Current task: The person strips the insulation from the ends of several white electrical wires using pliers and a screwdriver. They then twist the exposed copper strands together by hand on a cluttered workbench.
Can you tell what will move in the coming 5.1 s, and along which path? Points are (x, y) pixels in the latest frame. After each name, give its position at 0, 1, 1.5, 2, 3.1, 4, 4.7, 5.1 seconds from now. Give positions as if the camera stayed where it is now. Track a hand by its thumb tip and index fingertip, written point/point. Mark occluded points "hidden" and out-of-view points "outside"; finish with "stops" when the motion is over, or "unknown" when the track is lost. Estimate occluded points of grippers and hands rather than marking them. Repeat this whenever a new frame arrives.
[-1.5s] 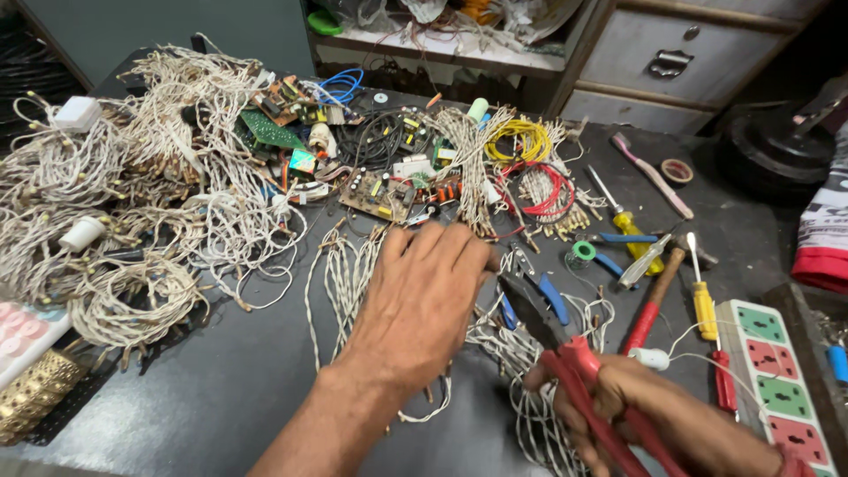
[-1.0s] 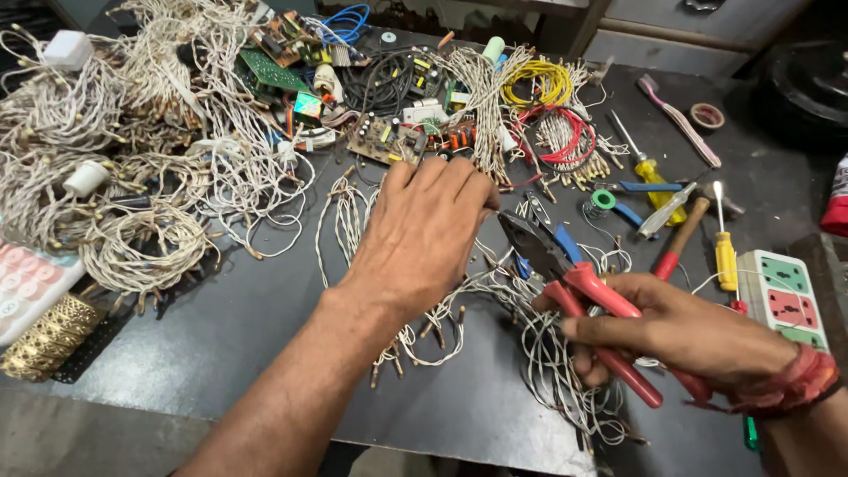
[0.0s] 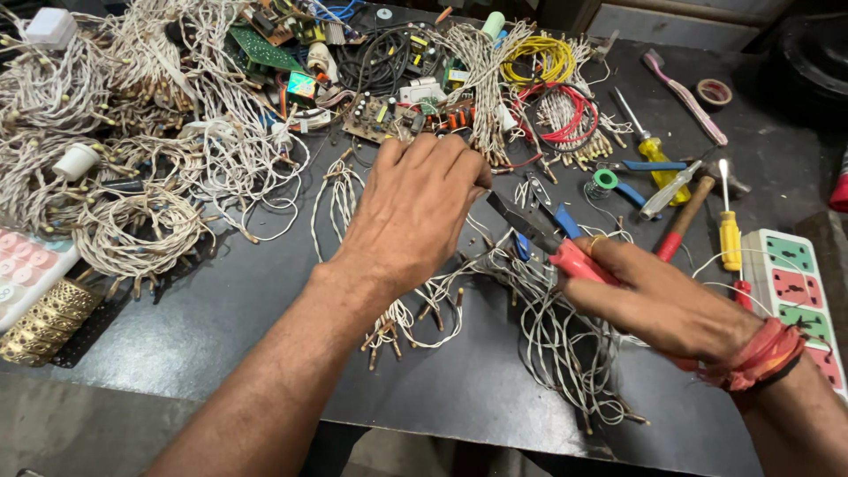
red-handled pliers: (576, 265) (577, 274) (582, 271) (581, 273) (604, 228) (593, 207) (587, 204) (582, 212)
twisted white wire strand: (477, 223) (480, 223) (480, 223) (482, 223) (477, 197) stops
right hand: (563, 291)/(578, 288) (546, 334)/(574, 310) (564, 296)/(589, 296) (583, 266)/(569, 290) (591, 258)/(592, 247) (612, 253)/(613, 180) (608, 244)/(605, 193) (608, 250)/(598, 197)

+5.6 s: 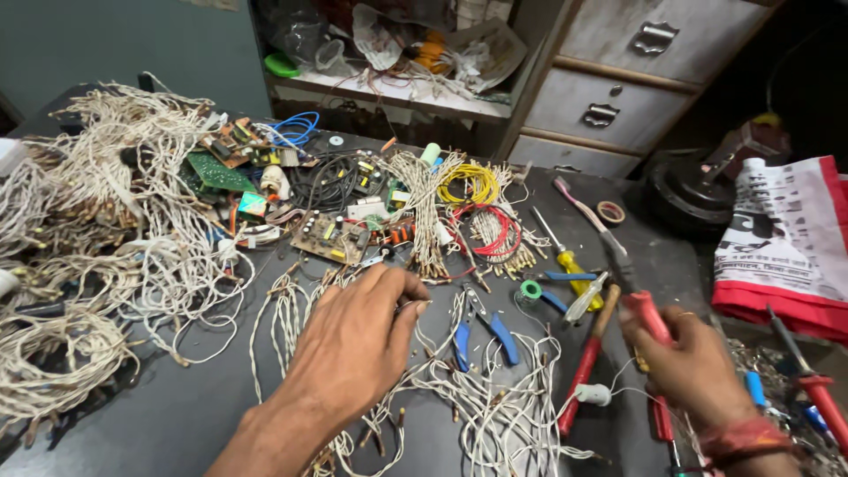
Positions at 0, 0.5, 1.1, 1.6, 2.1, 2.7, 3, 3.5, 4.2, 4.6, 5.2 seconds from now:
red-handled pliers: (640, 305) (656, 259) (641, 283) stops
clear-handled tester screwdriver: (584, 299) (584, 299) (574, 302) (565, 304) (522, 307) (521, 302) (516, 304) (517, 299) (515, 299) (517, 298) (485, 360)
twisted white wire strand: (423, 307) (429, 316) (437, 318) (443, 336) (451, 351) (448, 350) (447, 351) (446, 352) (447, 354) (447, 353) (441, 330)
left hand: (416, 309)/(415, 294) (423, 320)/(421, 304) (428, 321)/(427, 310) (437, 335)/(431, 329) (444, 353)/(441, 345) (440, 352)/(437, 345) (434, 353)/(434, 346) (430, 355)/(433, 347) (436, 356)/(436, 349) (436, 355)/(437, 347) (437, 308)/(438, 300)
right hand: (621, 318)/(635, 322) (645, 273)/(672, 279) (590, 309)/(560, 289) (606, 290)/(624, 250) (555, 287)/(573, 258) (559, 284)/(564, 257) (560, 285)/(559, 256) (562, 283)/(560, 255) (558, 283)/(557, 255) (566, 282)/(565, 255) (452, 364)/(453, 353)

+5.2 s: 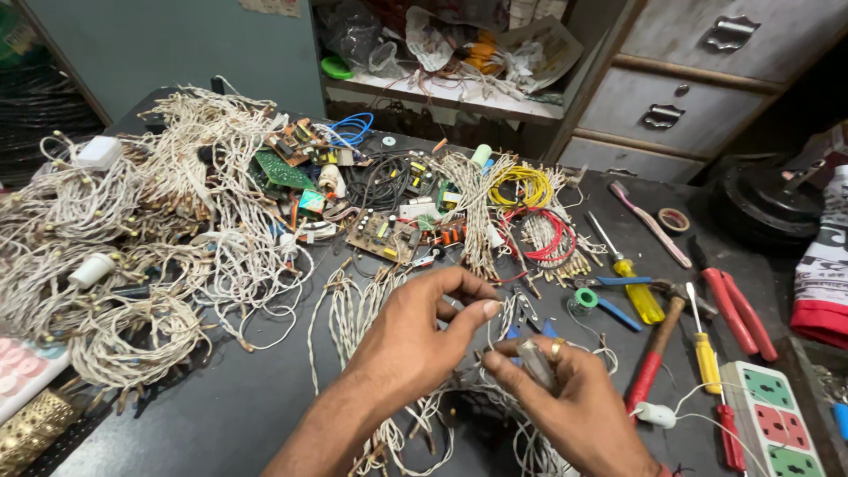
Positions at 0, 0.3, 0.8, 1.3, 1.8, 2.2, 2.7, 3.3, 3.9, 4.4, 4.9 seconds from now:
clear-handled tester screwdriver: (537, 364) (598, 344) (682, 335) (682, 330) (567, 299) (610, 289) (754, 282) (528, 416) (608, 366) (616, 368) (668, 349)
blue-handled wire cutters: (529, 321) (529, 321) (529, 321) (529, 321) (528, 331) (547, 323) (662, 298) stops
twisted white wire strand: (490, 331) (501, 307) (478, 365) (474, 360) (459, 366) (459, 361) (474, 351) (484, 361) (512, 343) (518, 337) (523, 379)
left hand: (489, 309)/(489, 301) (463, 291)/(462, 275) (455, 388)/(444, 381) (445, 374)/(431, 370) (426, 379)/(413, 369) (430, 375)/(417, 367) (450, 373)/(432, 362) (475, 359)/(464, 380) (470, 376)/(484, 349) (493, 345)/(496, 334) (510, 381)/(510, 369)
right hand: (499, 366)/(499, 355) (556, 339)/(554, 333) (635, 333)/(637, 341) (630, 336)/(629, 346) (539, 324)/(563, 317) (578, 308)/(597, 312) (703, 282)/(707, 284) (490, 393)/(489, 338) (551, 347)/(563, 339) (575, 348)/(569, 327) (752, 297)/(722, 313)

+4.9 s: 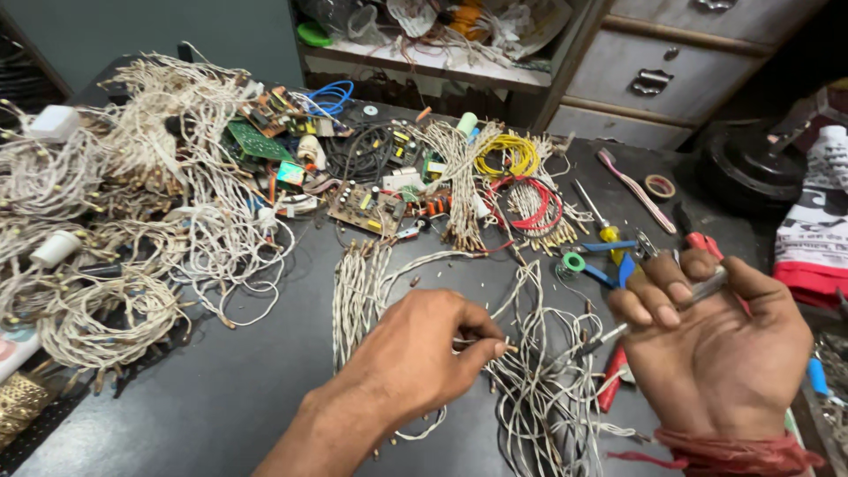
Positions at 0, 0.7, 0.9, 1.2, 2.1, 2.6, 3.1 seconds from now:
clear-handled tester screwdriver: (652, 313) (621, 317) (620, 318) (615, 320) (586, 320) (686, 302) (547, 358)
twisted white wire strand: (509, 347) (524, 369) (524, 371) (524, 375) (515, 381) (515, 339) (490, 363)
left hand: (496, 350)/(497, 338) (511, 371)/(507, 363) (510, 374)/(508, 366) (510, 379)/(513, 372) (500, 381)/(499, 376) (506, 341)/(504, 333) (557, 429)/(556, 377)
right hand: (736, 258)/(706, 275) (703, 270)/(665, 288) (704, 268)/(664, 288) (693, 266)/(655, 287) (641, 265)/(618, 281) (696, 240)/(665, 263) (502, 363)/(511, 367)

